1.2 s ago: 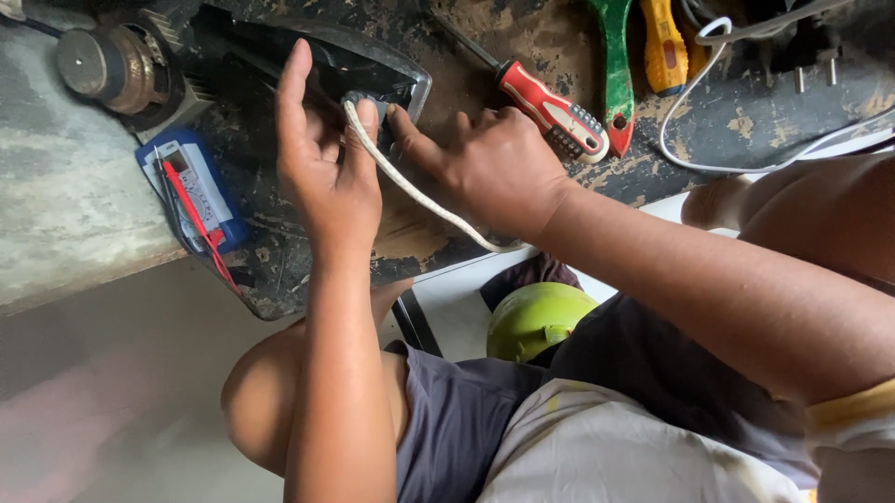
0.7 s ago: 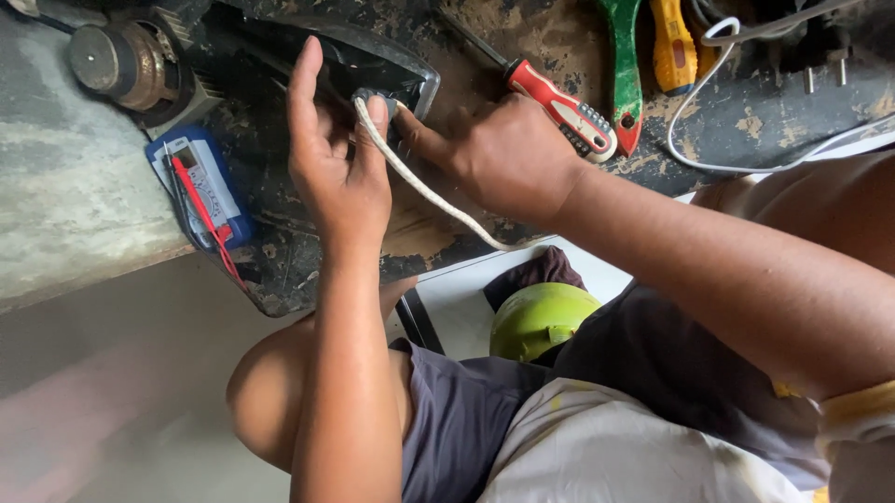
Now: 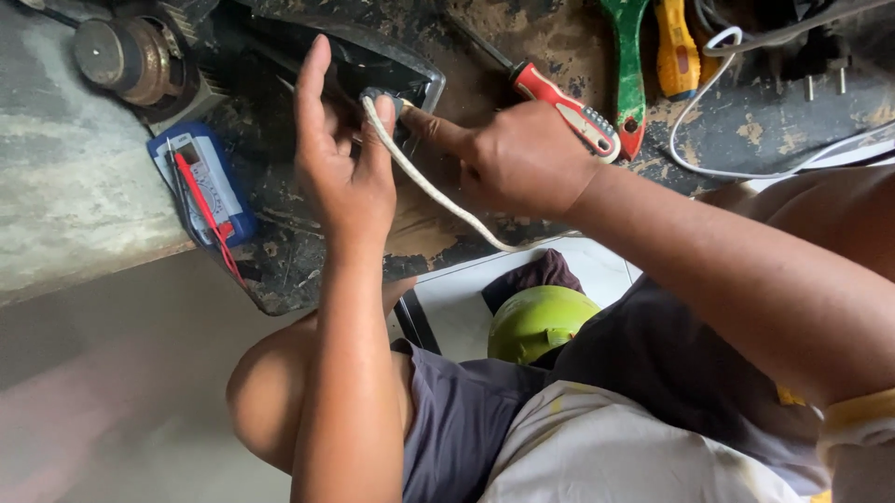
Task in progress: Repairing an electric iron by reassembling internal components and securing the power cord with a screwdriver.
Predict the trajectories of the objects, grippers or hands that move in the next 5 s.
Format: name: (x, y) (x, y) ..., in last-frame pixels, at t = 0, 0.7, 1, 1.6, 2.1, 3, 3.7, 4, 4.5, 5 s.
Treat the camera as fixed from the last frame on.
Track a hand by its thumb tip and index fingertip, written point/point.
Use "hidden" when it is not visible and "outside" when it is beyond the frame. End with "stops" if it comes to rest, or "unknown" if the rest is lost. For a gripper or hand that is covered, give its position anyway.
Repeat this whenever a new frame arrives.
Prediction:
black electric iron: (344, 73) (349, 64) (347, 66) (327, 77) (329, 74) (329, 76) (334, 73) (323, 75) (321, 75) (322, 84)
black plastic iron rear cover: hidden hidden hidden (434, 126) (412, 124) (414, 124) (414, 123) (392, 137) (385, 135) (393, 140)
white braided power cord: (432, 191) (428, 196) (429, 194) (336, 228) (368, 224) (377, 223) (385, 221) (346, 228) (359, 222) (389, 219)
left hand: (382, 101)/(321, 49) (384, 100)/(321, 47) (379, 99)/(325, 49) (263, 95)/(227, 47) (319, 105)/(269, 52) (327, 111)/(273, 55) (338, 112)/(296, 59) (297, 108)/(263, 60) (304, 115)/(268, 61) (357, 133)/(294, 65)
right hand: (456, 158)/(408, 108) (486, 198)/(405, 117) (456, 173)/(417, 109) (403, 144)/(407, 77) (376, 159)/(394, 90) (373, 167)/(399, 101) (370, 169)/(408, 99) (370, 188)/(372, 101) (364, 201)/(374, 100) (374, 200)/(385, 108)

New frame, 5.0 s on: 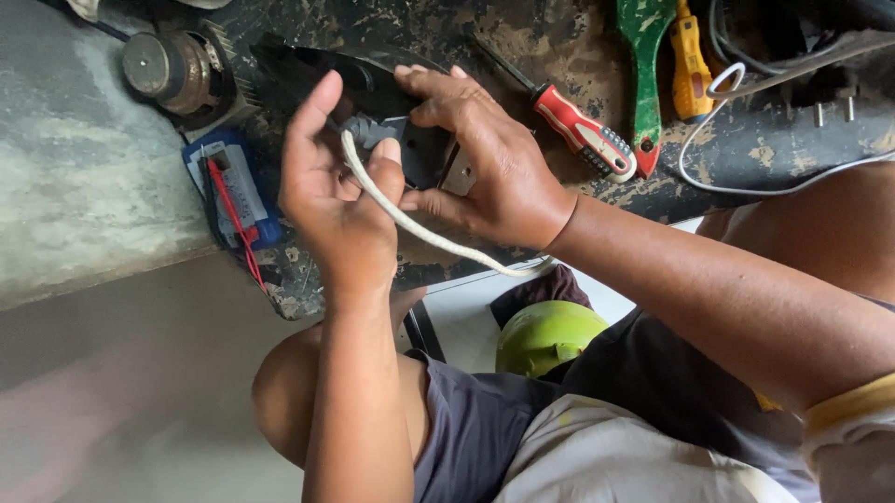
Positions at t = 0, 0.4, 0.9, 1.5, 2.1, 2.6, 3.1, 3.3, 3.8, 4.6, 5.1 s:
black electric iron: (361, 101) (360, 96) (377, 97) (386, 94) (380, 94) (370, 96) (366, 105) (366, 118) (352, 155) (349, 153) (343, 126)
black plastic iron rear cover: (424, 154) (430, 150) (446, 153) (453, 155) (446, 153) (426, 129) (419, 142) (410, 161) (386, 189) (366, 179) (351, 144)
white braided power cord: (414, 228) (443, 215) (455, 214) (469, 220) (469, 218) (469, 202) (447, 226) (426, 247) (412, 260) (400, 245) (424, 214)
left hand: (388, 146)/(335, 82) (412, 145)/(385, 101) (399, 160)/(405, 133) (403, 160)/(419, 147) (404, 152)/(423, 147) (424, 140)/(347, 77) (410, 153)/(331, 98) (397, 174)/(320, 106) (349, 203)/(296, 128) (363, 219)/(283, 137) (326, 201)/(281, 107)
right hand: (404, 208)/(417, 124) (414, 178)/(434, 134) (414, 164)/(448, 122) (425, 172)/(453, 131) (425, 165)/(445, 134) (427, 124)/(438, 109) (421, 168)/(391, 98) (418, 191)/(381, 108) (411, 221)/(377, 142) (396, 214)/(376, 125) (415, 173)/(378, 100)

